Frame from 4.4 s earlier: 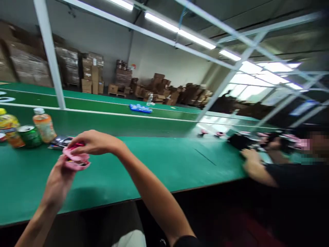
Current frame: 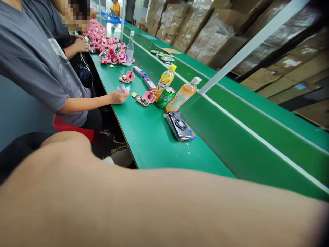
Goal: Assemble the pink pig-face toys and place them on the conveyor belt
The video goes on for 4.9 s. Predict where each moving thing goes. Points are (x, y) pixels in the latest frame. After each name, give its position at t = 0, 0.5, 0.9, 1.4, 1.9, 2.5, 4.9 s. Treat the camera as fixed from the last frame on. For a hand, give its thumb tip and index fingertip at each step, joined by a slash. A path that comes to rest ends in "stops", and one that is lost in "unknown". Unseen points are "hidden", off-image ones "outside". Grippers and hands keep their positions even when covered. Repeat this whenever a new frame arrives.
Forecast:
pink pig-face toy camera: (146, 99) (146, 99) (153, 102) (195, 199) (203, 211) (178, 202) (180, 193)
small yellow-backed square foam pad: (134, 95) (134, 95) (134, 95) (167, 167) (169, 172) (176, 180) hidden

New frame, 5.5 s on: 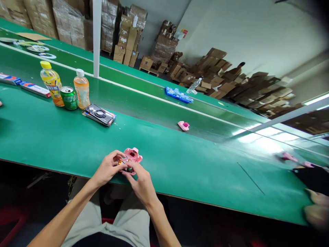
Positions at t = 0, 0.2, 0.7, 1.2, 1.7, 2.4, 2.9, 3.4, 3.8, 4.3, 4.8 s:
pink pig-face toy camera: (131, 159) (131, 158) (131, 161) (132, 160) (132, 160) (133, 165) (127, 138) (130, 132) (134, 133) (136, 134) (131, 140)
left hand: (128, 165)/(125, 159) (129, 168)/(127, 153) (125, 161)/(127, 164) (128, 173)/(130, 165) (127, 174)/(130, 168) (127, 176)/(129, 167) (114, 136)/(120, 129) (122, 127)/(128, 125) (125, 128)/(130, 128) (127, 129)/(127, 127) (127, 129)/(124, 129)
right hand: (124, 172)/(122, 166) (127, 167)/(124, 164) (134, 172)/(127, 168) (136, 173)/(126, 169) (137, 176)/(132, 173) (120, 153)/(130, 151) (134, 136)/(126, 133) (135, 126)/(130, 121) (133, 137)/(132, 136) (136, 141)/(133, 140) (132, 150)/(135, 144)

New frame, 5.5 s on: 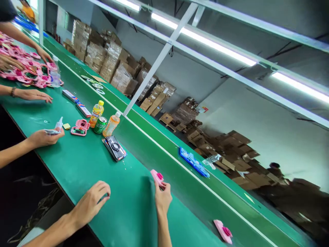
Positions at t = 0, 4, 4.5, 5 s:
pink pig-face toy camera: (158, 178) (175, 199) stops
pink pig-face toy camera: (80, 128) (123, 208) (121, 210) (124, 211)
small yellow-backed square foam pad: (66, 126) (116, 191) (120, 199) hidden
left hand: (109, 197)/(113, 197) (118, 187)/(121, 184) (118, 200)/(119, 196) (116, 217)/(124, 209)
right hand: (156, 179)/(160, 184) (117, 223)/(115, 207) unknown

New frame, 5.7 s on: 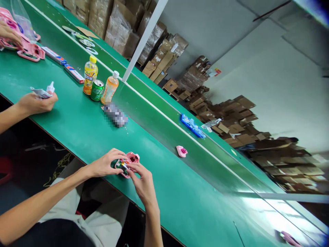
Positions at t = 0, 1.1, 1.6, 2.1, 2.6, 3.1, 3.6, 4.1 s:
pink pig-face toy camera: (129, 163) (129, 164) (129, 166) (130, 165) (131, 160) (146, 138) (147, 136) (146, 138)
left hand: (123, 171)/(129, 161) (120, 173)/(126, 168) (118, 174)/(125, 169) (118, 171)/(124, 169) (121, 166)/(123, 153) (132, 127)/(146, 128) (131, 126)/(135, 119) (134, 130)/(135, 125)
right hand: (126, 168)/(123, 165) (125, 177)/(123, 165) (142, 164)/(136, 167) (119, 149)/(131, 153) (130, 151)/(131, 151) (147, 133)/(136, 123) (146, 135)/(146, 132) (141, 142)/(142, 139)

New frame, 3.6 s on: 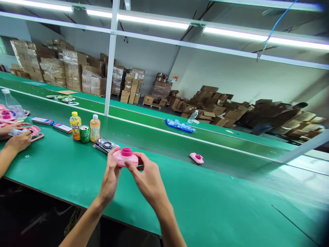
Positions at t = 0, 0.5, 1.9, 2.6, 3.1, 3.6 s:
pink pig-face toy camera: (126, 158) (127, 160) (141, 157) (155, 145) stops
left hand: (114, 155)/(118, 148) (118, 157)/(121, 152) (116, 181)/(114, 169) (106, 186)/(106, 191) (109, 183)/(105, 194) (109, 183)/(105, 195)
right hand: (126, 158)/(129, 154) (128, 164)/(129, 161) (145, 160)/(146, 162) (156, 151)/(162, 150) unknown

